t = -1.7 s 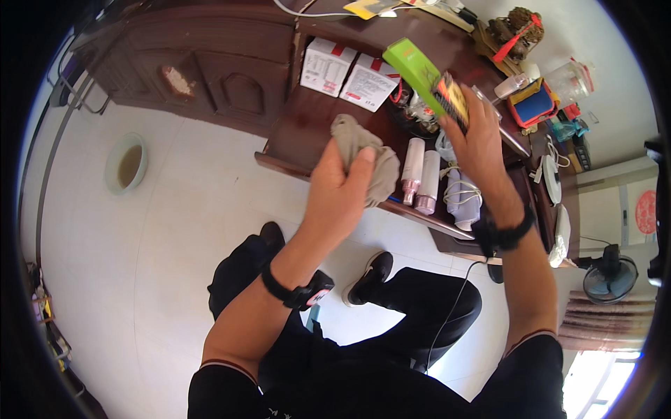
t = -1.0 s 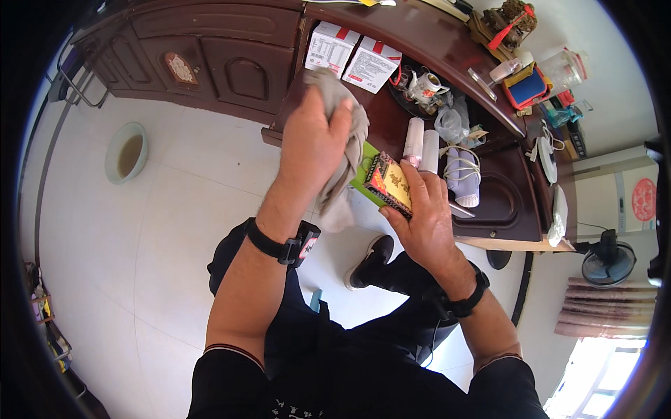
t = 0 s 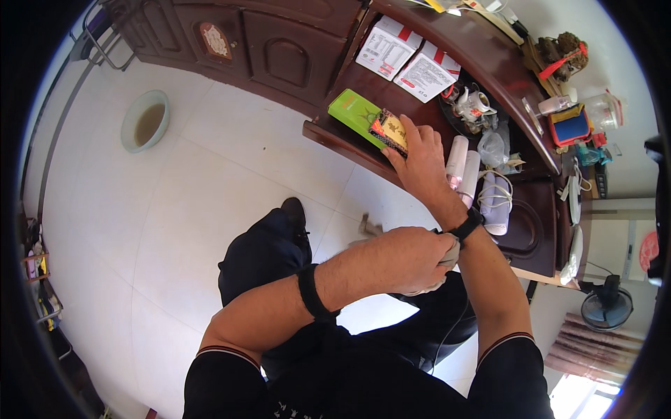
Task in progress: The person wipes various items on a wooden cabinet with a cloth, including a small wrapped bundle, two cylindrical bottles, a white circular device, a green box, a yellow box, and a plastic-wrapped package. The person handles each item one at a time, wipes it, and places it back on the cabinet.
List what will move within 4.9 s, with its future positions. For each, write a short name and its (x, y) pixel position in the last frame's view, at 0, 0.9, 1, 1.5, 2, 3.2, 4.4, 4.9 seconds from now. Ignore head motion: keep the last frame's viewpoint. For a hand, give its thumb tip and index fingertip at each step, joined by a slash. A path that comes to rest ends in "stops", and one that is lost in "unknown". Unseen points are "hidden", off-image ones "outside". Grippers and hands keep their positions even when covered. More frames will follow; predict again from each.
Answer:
grey-beige cloth: (445, 257) (372, 227) (369, 233) (348, 246) (412, 254) (412, 245) (363, 224) (433, 208)
green box with small yellow box on top: (372, 122) (358, 128) stops
comb in yellow packaging: (440, 0) (440, 0) (440, 0) (440, 0) (440, 0) (440, 0) outside (460, 19)
left hand: (443, 268)/(439, 250) (426, 267)/(421, 254) (425, 268)/(420, 254) (422, 266)/(418, 255) (417, 257)/(408, 246) (413, 253)/(405, 240) (429, 248)/(421, 227) (432, 227)/(420, 211)
right hand: (388, 153)/(404, 119) (383, 157)/(395, 126) (383, 157)/(396, 127) (382, 159)/(398, 127) (534, 244)/(553, 231) (566, 262)/(575, 254) outside/(430, 7) (471, 36)/(469, 38)

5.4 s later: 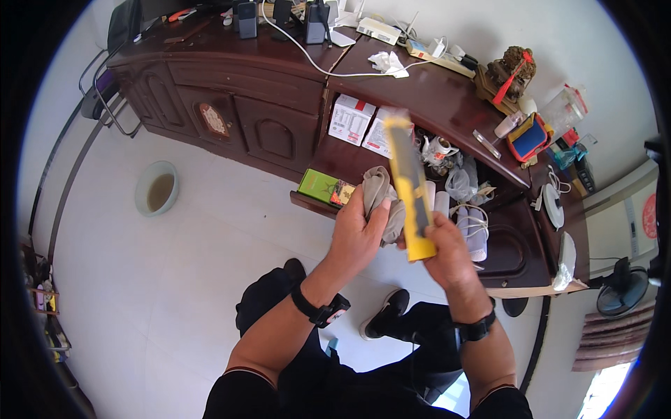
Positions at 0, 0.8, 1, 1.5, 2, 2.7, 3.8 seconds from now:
grey-beige cloth: (382, 199) (376, 195) (348, 178) (389, 226) (423, 295) (432, 296) (426, 296)
comb in yellow packaging: (409, 186) (401, 277) (404, 268) (412, 207) (401, 179) (365, 175) (405, 194)
left hand: (388, 202)/(384, 193) (379, 209)/(375, 193) (352, 183)/(348, 171) (390, 219)/(399, 201) (419, 295)/(415, 287) (425, 308)/(420, 297) (420, 307)/(417, 295)
right hand: (432, 219)/(420, 212) (421, 295)/(416, 281) (438, 307)/(432, 294) (424, 264)/(418, 256) (438, 207)/(438, 195) (402, 187)/(398, 178) (416, 213)/(412, 212)

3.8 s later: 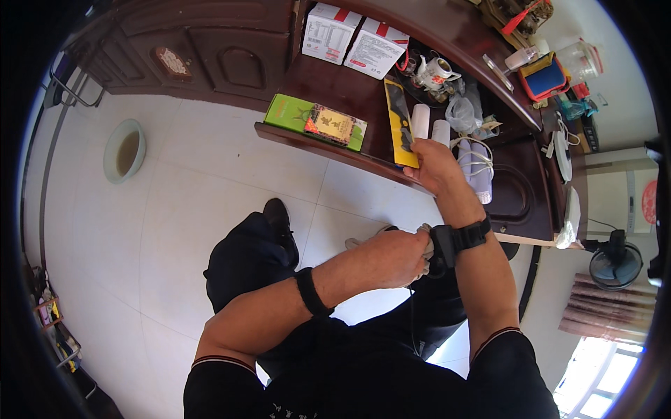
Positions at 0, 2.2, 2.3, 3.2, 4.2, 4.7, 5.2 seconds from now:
grey-beige cloth: (426, 246) (406, 246) (406, 246) (412, 241) (402, 261) (413, 256) (408, 270)
comb in yellow packaging: (398, 120) (334, 101) stops
white plastic-wrapped package: (570, 217) (570, 217) (570, 217) (578, 220) (434, 206) (446, 201) (435, 200)
left hand: (419, 260)/(414, 244) (404, 244)/(397, 236) (404, 244)/(396, 235) (408, 238)/(404, 226) (432, 201)/(441, 201) (430, 204)/(444, 199) (419, 208)/(434, 199)
right hand: (411, 144)/(406, 143) (550, 206)/(560, 197) (559, 210)/(570, 202) (581, 234)/(582, 235) (456, 257)/(463, 226) (406, 274)/(426, 235) (456, 251)/(464, 226)

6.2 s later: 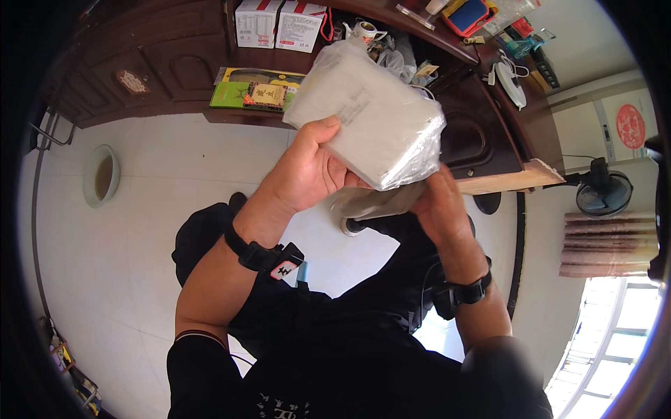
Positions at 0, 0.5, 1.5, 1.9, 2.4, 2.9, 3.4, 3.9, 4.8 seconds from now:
grey-beige cloth: (383, 201) (348, 206) (372, 155) (375, 150) (331, 178) (388, 157) (414, 178) (402, 155) (408, 170)
white plastic-wrapped package: (367, 117) (367, 138) (354, 168) (349, 171) (360, 222) (367, 197) (364, 173) (360, 170) (361, 198)
left hand: (330, 117)/(372, 112) (350, 144)/(378, 146) (358, 171)/(372, 166) (356, 171)/(369, 177) (367, 203)/(366, 204) (368, 200)/(365, 206) (352, 169)/(361, 161) (356, 171)/(363, 171) (340, 147)/(346, 142)
right hand: (428, 163)/(414, 152) (427, 153)/(404, 143) (371, 194)/(379, 136) (372, 166)/(374, 116) (350, 189)/(328, 163) (389, 143)/(388, 129) (416, 157)/(402, 148) (398, 139)/(395, 136) (391, 173)/(386, 162)

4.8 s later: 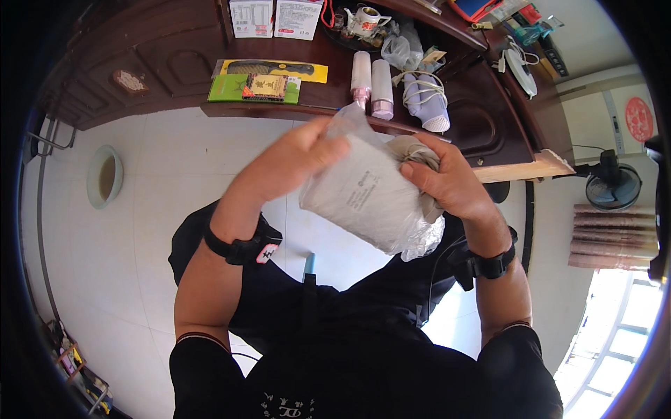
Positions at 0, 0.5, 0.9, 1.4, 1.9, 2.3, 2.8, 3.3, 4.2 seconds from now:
grey-beige cloth: (417, 162) (428, 121) (398, 147) (426, 124) (432, 118) (384, 110) (418, 141) (387, 120) (345, 186)
white plastic-wrapped package: (367, 194) (360, 158) (351, 148) (361, 143) (370, 147) (349, 147) (343, 122) (324, 112) (147, 69)
left hand: (344, 140)/(350, 133) (335, 123)/(346, 126) (330, 116)/(341, 118) (327, 115)/(344, 118) (337, 121)/(356, 123) (330, 119)/(343, 118) (306, 106)/(322, 101) (289, 103)/(308, 98) (119, 85)/(138, 68)
right hand: (399, 166)/(393, 154) (424, 118)/(420, 118) (397, 162)/(402, 117) (417, 122)/(407, 116) (417, 107)/(408, 102) (387, 115)/(396, 90) (426, 110)/(419, 104) (391, 96)/(388, 87) (347, 154)/(336, 154)

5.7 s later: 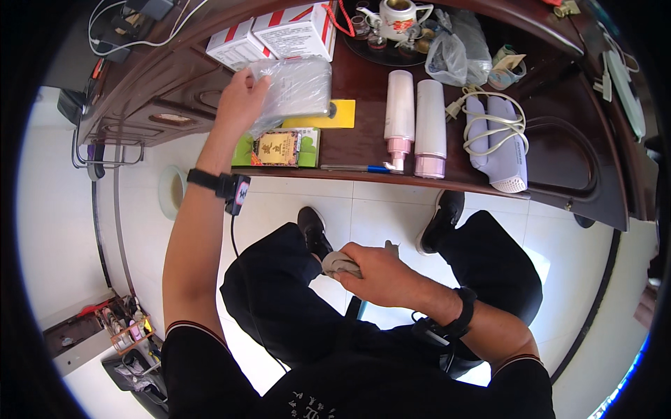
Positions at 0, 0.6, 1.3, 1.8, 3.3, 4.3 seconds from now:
grey-beige cloth: (342, 264) (348, 277) (336, 277) (343, 274) (346, 273) (360, 283)
white plastic-wrapped package: (290, 90) (294, 89) (310, 90) stops
slim clear plastic case: outside outside outside outside (268, 123) (278, 131)
left hand: (268, 80)/(254, 75) (291, 111)/(276, 87) (329, 25)/outside outside (244, 131)/(247, 119) unknown
right hand: (336, 276)/(347, 267) (347, 290)/(356, 275) (335, 288)/(345, 272) (347, 289)/(352, 271) (348, 284)/(355, 268) (362, 295)/(367, 278)

